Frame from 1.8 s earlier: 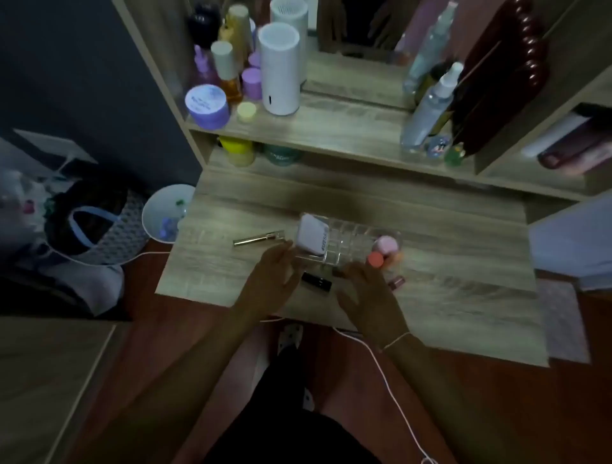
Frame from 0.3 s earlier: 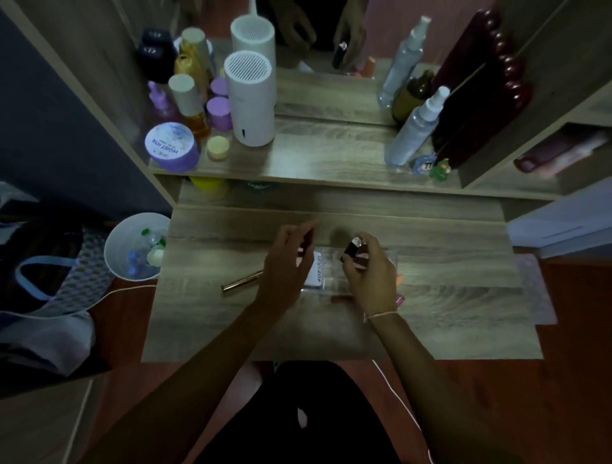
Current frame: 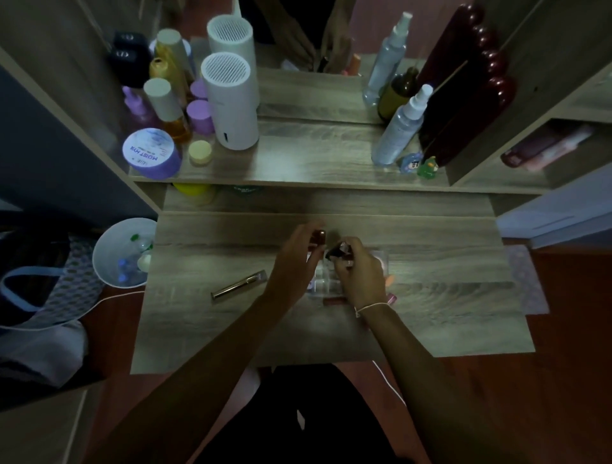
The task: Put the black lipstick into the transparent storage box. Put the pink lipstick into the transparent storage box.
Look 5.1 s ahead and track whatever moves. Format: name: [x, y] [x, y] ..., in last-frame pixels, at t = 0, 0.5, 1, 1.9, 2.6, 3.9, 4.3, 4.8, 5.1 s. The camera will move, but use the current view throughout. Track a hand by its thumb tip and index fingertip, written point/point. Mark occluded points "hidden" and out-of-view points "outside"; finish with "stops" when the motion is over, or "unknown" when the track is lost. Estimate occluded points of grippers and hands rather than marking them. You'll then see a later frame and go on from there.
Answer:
pink lipstick: [391, 300] [391, 300] [391, 300] [391, 300] [399, 307] [370, 250] [355, 252] stops
brown lip gloss tube: [318, 238] [323, 252] stops
reddish slim lip gloss tube: [336, 301] [336, 301] [336, 301] [336, 301] [336, 301] [321, 267] stops
left hand: [322, 248]/[323, 226] [327, 255]/[331, 245] [324, 263]/[326, 251] [324, 300]/[328, 291] [342, 336]/[344, 311] [334, 271]/[334, 240] [333, 268]/[333, 250] [330, 267]/[326, 254] [328, 270]/[314, 249]
right hand: [336, 259]/[340, 244] [342, 259]/[335, 247] [343, 260]/[339, 247] [369, 256]/[367, 236] [381, 315]/[394, 296] [361, 249]/[366, 235] [349, 261]/[346, 251] [351, 262]/[347, 252] [354, 263]/[350, 254]

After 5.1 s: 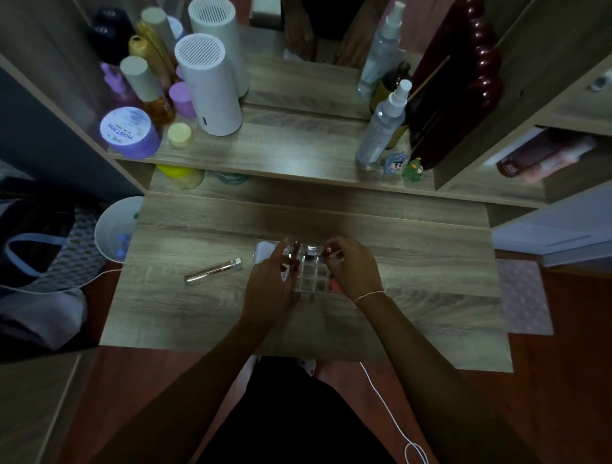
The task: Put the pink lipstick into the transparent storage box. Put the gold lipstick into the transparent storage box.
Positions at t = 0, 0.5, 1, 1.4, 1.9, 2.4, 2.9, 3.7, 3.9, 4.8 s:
gold lipstick: [213, 271] [213, 271] [213, 271] [213, 271] [206, 267] [256, 274] [326, 269] [316, 264] stops
left hand: [298, 264]/[287, 242] [293, 274]/[278, 247] [201, 302]/[181, 275] [181, 290]/[163, 263] [163, 293]/[163, 268] [210, 294]/[210, 263] [264, 294]/[260, 265] [277, 289]/[260, 248] [282, 288]/[259, 240] [299, 293]/[299, 254]
right hand: [327, 260]/[324, 251] [333, 265]/[339, 246] [247, 271]/[247, 253] [211, 278]/[201, 260] [208, 265]/[208, 255] [240, 285]/[251, 282] [318, 275]/[324, 269] [319, 273]/[317, 266] [315, 271]/[315, 262] [311, 271]/[316, 262]

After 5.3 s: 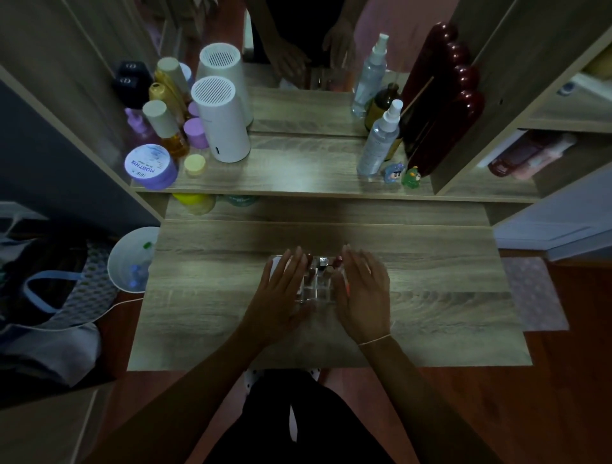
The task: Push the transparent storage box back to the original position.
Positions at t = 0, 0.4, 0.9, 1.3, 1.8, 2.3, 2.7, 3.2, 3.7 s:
transparent storage box: [321, 279] [321, 279] [321, 279] [324, 275] [330, 274] [373, 268] [412, 258] [420, 243] [420, 241]
left hand: [315, 300]/[303, 259] [293, 293]/[265, 254] [282, 316]/[264, 289] [280, 319]/[268, 285] [284, 316]/[276, 285] [325, 300]/[319, 271] [367, 291]/[358, 263] [384, 275]/[375, 249] [384, 273]/[371, 244]
right hand: [340, 273]/[345, 250] [377, 278]/[387, 255] [358, 317]/[375, 294] [362, 309]/[379, 282] [369, 308]/[386, 282] [411, 305]/[428, 282] [450, 293]/[463, 271] [459, 279]/[471, 254] [454, 281]/[474, 252]

